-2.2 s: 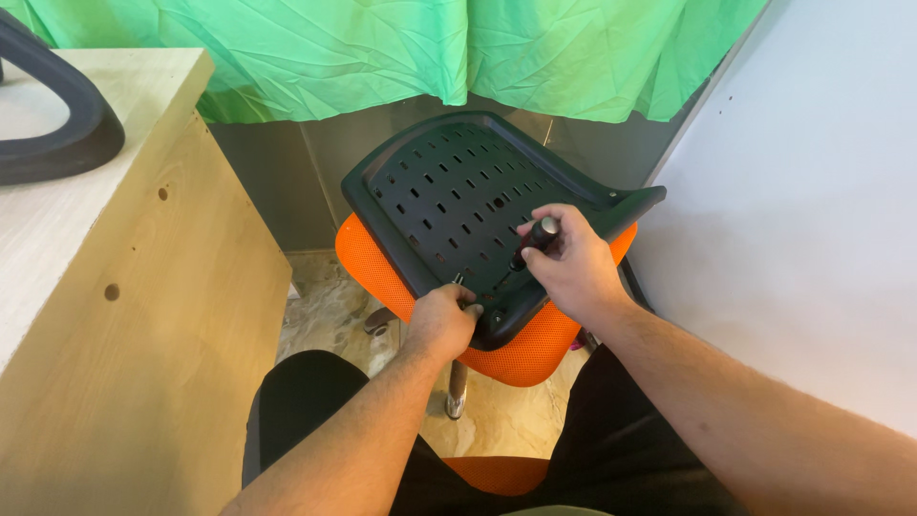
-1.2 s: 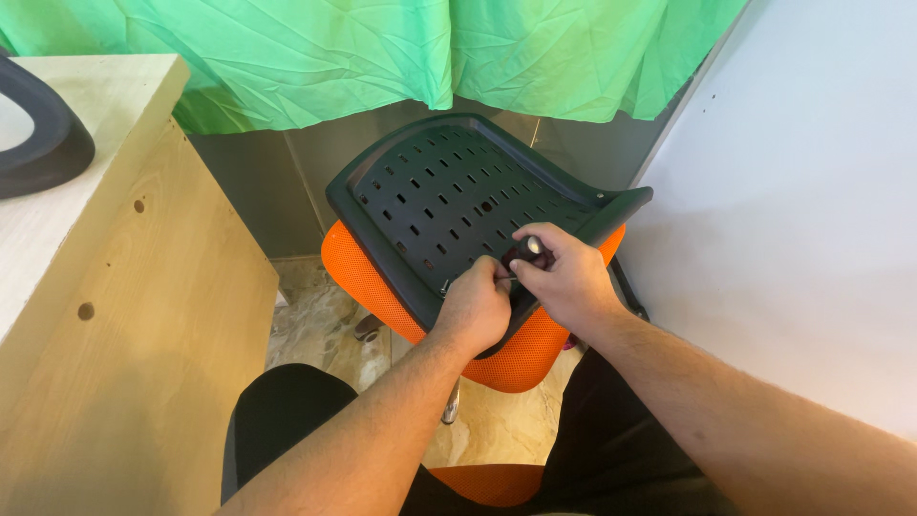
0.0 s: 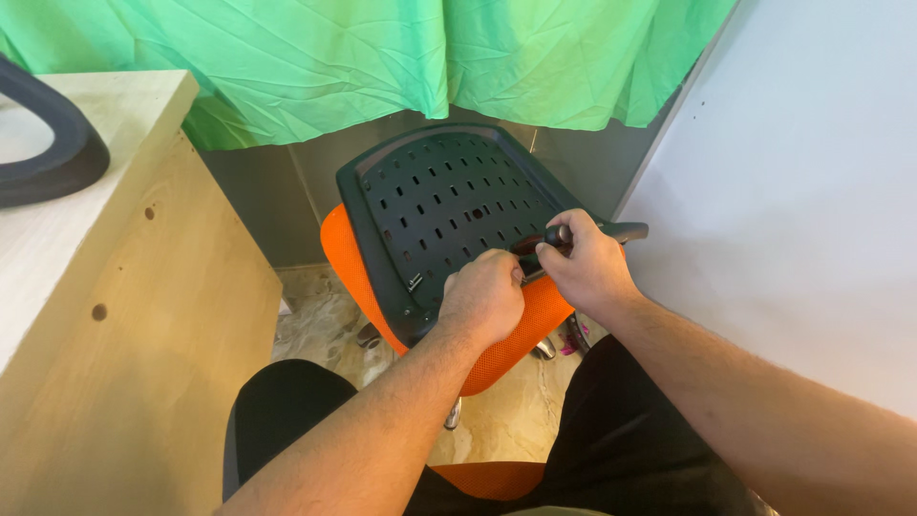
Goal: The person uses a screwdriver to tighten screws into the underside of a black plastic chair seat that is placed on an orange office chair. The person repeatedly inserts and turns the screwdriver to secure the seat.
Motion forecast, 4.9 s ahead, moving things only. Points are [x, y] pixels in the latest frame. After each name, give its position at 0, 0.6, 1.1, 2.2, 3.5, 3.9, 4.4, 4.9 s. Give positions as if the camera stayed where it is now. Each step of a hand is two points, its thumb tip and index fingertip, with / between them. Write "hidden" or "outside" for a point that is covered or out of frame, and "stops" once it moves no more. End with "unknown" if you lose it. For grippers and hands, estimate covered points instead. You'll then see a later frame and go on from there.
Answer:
black and red screwdriver: [536, 244] [448, 257] [529, 243] [557, 259] [453, 262] [491, 269] [508, 272] [498, 270]
left hand: [513, 276]/[516, 278] [427, 284]/[432, 280] [506, 269]/[504, 271] [544, 277]/[540, 285] [416, 278]/[412, 277] [437, 309]/[440, 303] [445, 318]/[447, 313] [454, 329]/[456, 323]
right hand: [541, 248]/[556, 231] [458, 267]/[474, 243] [540, 255]/[561, 236] [560, 270]/[578, 252] [459, 273]/[471, 246] [495, 258]/[505, 245] [512, 266]/[519, 252] [499, 264]/[508, 254]

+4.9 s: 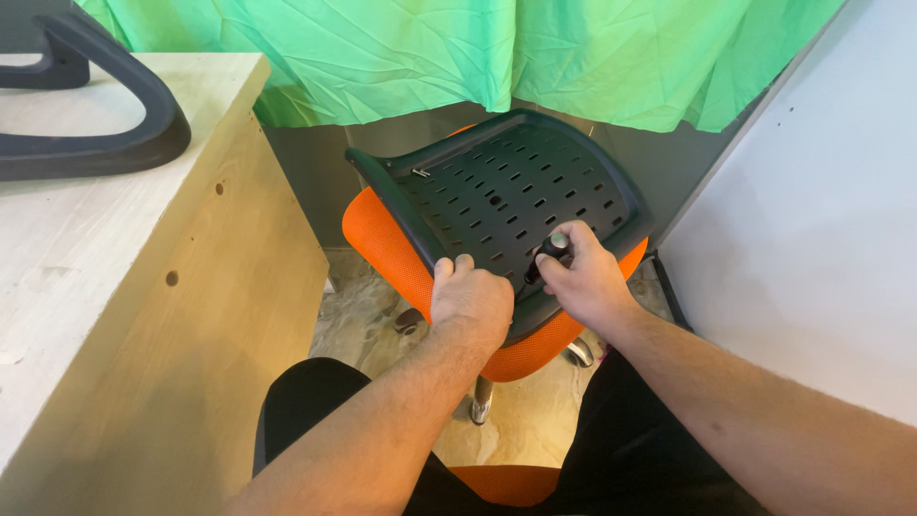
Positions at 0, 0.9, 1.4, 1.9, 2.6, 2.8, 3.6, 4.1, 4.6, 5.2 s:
left hand: [489, 316]/[491, 310] [484, 315]/[492, 310] [485, 305]/[486, 304] [486, 317]/[485, 298] [470, 310]/[446, 303] [471, 310]/[451, 305] [486, 304]/[470, 313] [485, 303]/[475, 316] [486, 310]/[464, 310] [487, 311]/[462, 307]
right hand: [540, 256]/[550, 246] [539, 264]/[541, 248] [537, 268]/[539, 256] [536, 256]/[540, 248] [543, 243]/[547, 239] [547, 239]/[551, 238] [536, 247]/[555, 228] [537, 247]/[558, 228] [540, 246]/[562, 230] [549, 247]/[571, 228]

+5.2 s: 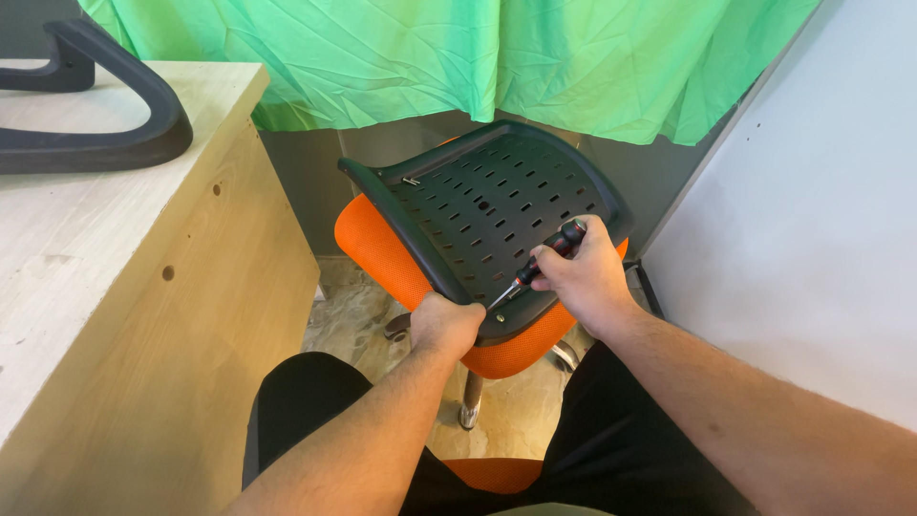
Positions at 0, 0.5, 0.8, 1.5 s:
left hand: [479, 311]/[455, 308] [475, 309]/[456, 305] [475, 308]/[455, 303] [485, 315]/[483, 311]

